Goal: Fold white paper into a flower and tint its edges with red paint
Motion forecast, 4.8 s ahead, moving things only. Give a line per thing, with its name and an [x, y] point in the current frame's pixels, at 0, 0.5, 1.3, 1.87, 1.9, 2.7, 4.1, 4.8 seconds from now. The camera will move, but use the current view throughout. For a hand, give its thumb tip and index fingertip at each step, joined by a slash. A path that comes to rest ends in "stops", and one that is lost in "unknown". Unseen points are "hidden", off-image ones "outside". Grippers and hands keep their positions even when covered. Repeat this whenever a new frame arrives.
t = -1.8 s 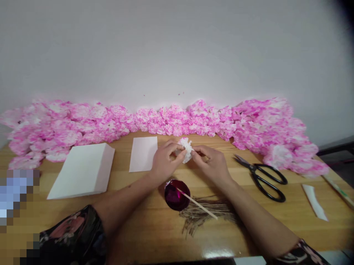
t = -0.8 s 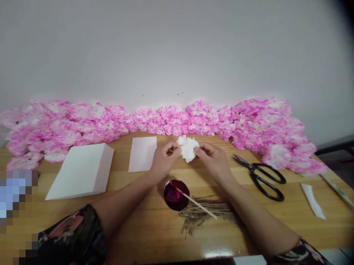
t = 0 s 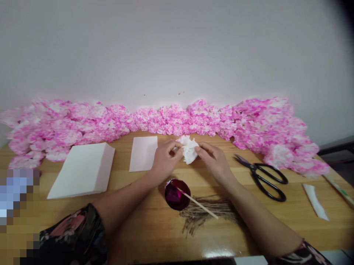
left hand: [182, 149]/[184, 152] [187, 153]/[186, 151] [181, 147]/[183, 149] [191, 155]/[187, 155] [190, 154]/[186, 155] [183, 150]/[182, 156] [189, 153]/[186, 155] [187, 152]/[186, 155]
right hand: [194, 148]/[190, 150] [195, 149]/[194, 157] [191, 152]/[188, 148] [194, 150]/[190, 151] [193, 150]/[190, 151] [195, 152]/[190, 137] [198, 146]/[202, 140] [191, 153]/[188, 147]

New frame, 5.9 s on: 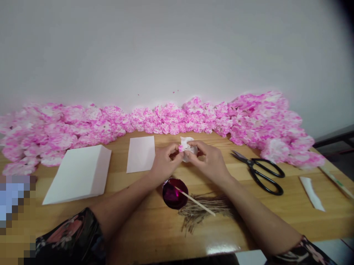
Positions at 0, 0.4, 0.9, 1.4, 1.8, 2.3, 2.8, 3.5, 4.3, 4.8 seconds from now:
white paper flower: [187, 146] [186, 147] [185, 144] [185, 142] [187, 144] [185, 149] [182, 153] [183, 151] [184, 154] [182, 154]
left hand: [184, 153]/[183, 155] [182, 149]/[180, 152] [180, 147]/[178, 150] [183, 150]/[181, 149] [182, 147]/[182, 151] [184, 155]/[186, 148] [184, 155]/[184, 157] [188, 157]/[184, 158] [185, 161]/[186, 156] [186, 156]/[189, 154]
right hand: [188, 152]/[186, 147] [193, 145]/[188, 144] [191, 149]/[189, 145] [191, 148]/[188, 147] [192, 147]/[191, 148] [194, 152]/[189, 150] stops

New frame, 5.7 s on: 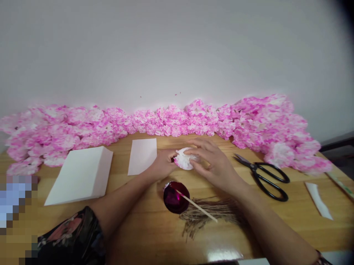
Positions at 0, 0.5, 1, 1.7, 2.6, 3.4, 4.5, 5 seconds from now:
white paper flower: [184, 159] [184, 154] [182, 152] [182, 151] [182, 152] [184, 156] [185, 158] [182, 159]
left hand: [189, 164]/[186, 164] [190, 159]/[189, 155] [188, 157]/[189, 153] [186, 156]/[188, 151] [186, 156]/[187, 151] [187, 161]/[188, 158] [189, 164]/[186, 164] [188, 164]/[187, 162]
right hand: [192, 160]/[184, 154] [200, 152]/[195, 149] [197, 155]/[194, 154] [197, 152]/[195, 152] [196, 152]/[193, 151] [192, 155]/[189, 151] [194, 159]/[193, 157] [189, 164]/[188, 164]

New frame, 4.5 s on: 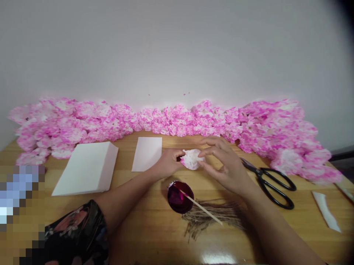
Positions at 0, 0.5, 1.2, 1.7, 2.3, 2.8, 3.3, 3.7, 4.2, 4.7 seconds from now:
right hand: [201, 161]/[200, 158] [195, 165]/[195, 165] [197, 158]/[187, 153] [210, 154]/[205, 155] [199, 158]/[197, 159] [199, 159]/[192, 154] [201, 159]/[197, 155] [198, 160]/[200, 162] [199, 161]/[197, 161] [198, 162]/[185, 155]

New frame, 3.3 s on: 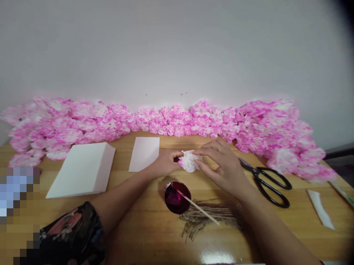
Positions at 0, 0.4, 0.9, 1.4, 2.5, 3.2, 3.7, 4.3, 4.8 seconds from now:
white paper flower: [189, 161] [188, 162] [188, 162] [188, 162] [185, 148] [190, 147] [190, 148] [191, 151] [187, 149]
left hand: [191, 166]/[189, 165] [191, 166]/[187, 167] [193, 167]/[189, 165] [192, 167]/[190, 165] [189, 155]/[187, 153] [191, 156]/[189, 146] [188, 156]/[186, 148] [187, 156]/[189, 150] [186, 154]/[186, 148]
right hand: [198, 159]/[194, 155] [195, 160]/[197, 162] [196, 161]/[194, 161] [195, 162]/[182, 155] [198, 156]/[193, 144] [200, 154]/[196, 154] [194, 155]/[192, 152] [198, 156]/[195, 157] [197, 155]/[193, 154]

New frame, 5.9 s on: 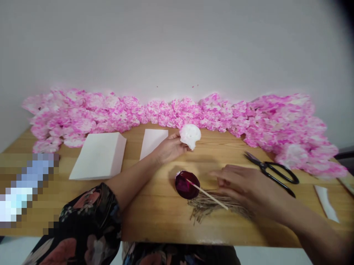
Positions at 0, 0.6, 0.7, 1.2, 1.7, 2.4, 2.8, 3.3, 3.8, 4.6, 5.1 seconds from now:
white paper flower: [190, 136] [194, 141] [195, 142] [196, 143] [197, 141] stops
thin wooden paint stick: [207, 194] [216, 174] [217, 172] [219, 168] [222, 157] [226, 141] [225, 142] [222, 144] [219, 143] [204, 179] [214, 167]
right hand: [218, 188]/[204, 176] [218, 171]/[211, 176] [219, 168]/[214, 174] [237, 158]/[223, 166] unknown

